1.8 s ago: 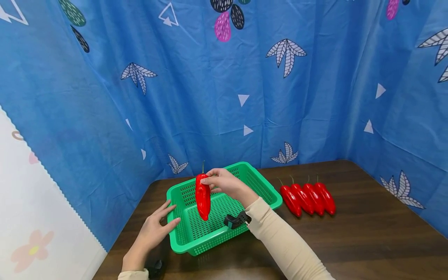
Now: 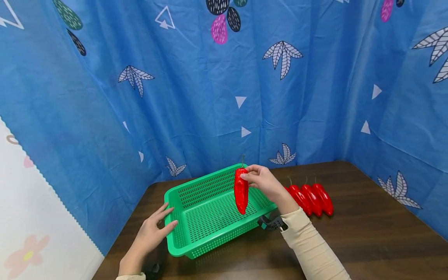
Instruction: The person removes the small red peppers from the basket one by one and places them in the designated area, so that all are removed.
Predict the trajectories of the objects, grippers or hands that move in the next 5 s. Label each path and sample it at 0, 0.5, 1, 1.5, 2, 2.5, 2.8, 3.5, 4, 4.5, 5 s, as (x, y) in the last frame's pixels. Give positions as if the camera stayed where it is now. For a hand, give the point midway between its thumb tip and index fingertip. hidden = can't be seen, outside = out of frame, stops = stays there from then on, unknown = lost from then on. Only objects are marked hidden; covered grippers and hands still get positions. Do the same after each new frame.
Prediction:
red chili pepper: (241, 191) (251, 187) (263, 188) (273, 183) (292, 177) (299, 175) (304, 174) (312, 174) (318, 176) (324, 178) (327, 179)
right hand: (242, 176) (253, 172) (264, 173) (274, 168) (291, 159) (298, 157) (302, 156) (311, 156) (317, 158) (322, 160) (325, 163)

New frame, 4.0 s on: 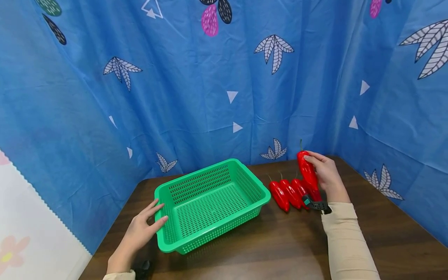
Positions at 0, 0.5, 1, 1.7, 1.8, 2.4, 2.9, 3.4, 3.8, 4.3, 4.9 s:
red chili pepper: (308, 171) (314, 172) (316, 173) (322, 176) (322, 177) (323, 181) (323, 186) (323, 189) stops
right hand: (307, 153) (312, 155) (315, 158) (321, 161) (321, 162) (324, 166) (325, 172) (326, 176) (325, 178) stops

